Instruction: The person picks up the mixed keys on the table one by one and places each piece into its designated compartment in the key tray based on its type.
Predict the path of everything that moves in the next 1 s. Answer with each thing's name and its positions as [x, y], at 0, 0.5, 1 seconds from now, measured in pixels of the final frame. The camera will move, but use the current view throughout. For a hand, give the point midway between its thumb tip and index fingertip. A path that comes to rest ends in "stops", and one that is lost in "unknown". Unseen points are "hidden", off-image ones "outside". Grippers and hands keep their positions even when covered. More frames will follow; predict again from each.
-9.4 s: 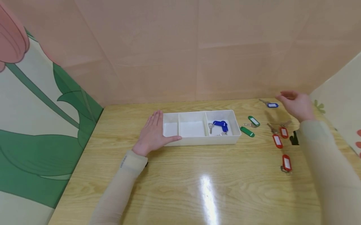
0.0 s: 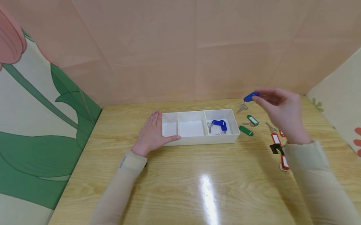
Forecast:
key with blue tag: [249, 99] [241, 102] [232, 108]
right hand: [262, 95] [254, 99] [245, 104]

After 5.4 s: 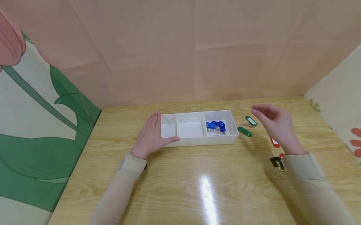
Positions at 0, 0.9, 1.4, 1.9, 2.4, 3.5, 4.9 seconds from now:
right hand: [260, 109] [273, 107] [282, 107] [288, 108] [292, 110] [289, 122] [292, 135]

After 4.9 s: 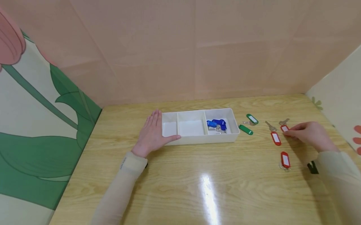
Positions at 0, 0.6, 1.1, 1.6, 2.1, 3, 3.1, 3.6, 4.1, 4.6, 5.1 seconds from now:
key with red tag: [284, 127] [289, 126] [294, 124] [294, 121] [289, 118] [280, 119] [278, 117] [271, 116] [268, 114] [265, 112] [261, 113]
right hand: [294, 134] [301, 127] [304, 121] [304, 117] [299, 116] [291, 114] [290, 114] [285, 112] [282, 110] [278, 108] [273, 109]

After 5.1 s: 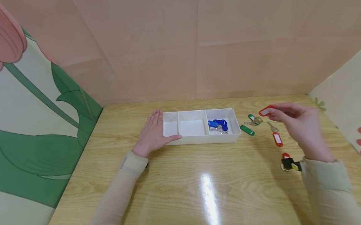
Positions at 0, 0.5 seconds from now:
key with red tag: [263, 114] [256, 115]
right hand: [275, 110] [267, 112]

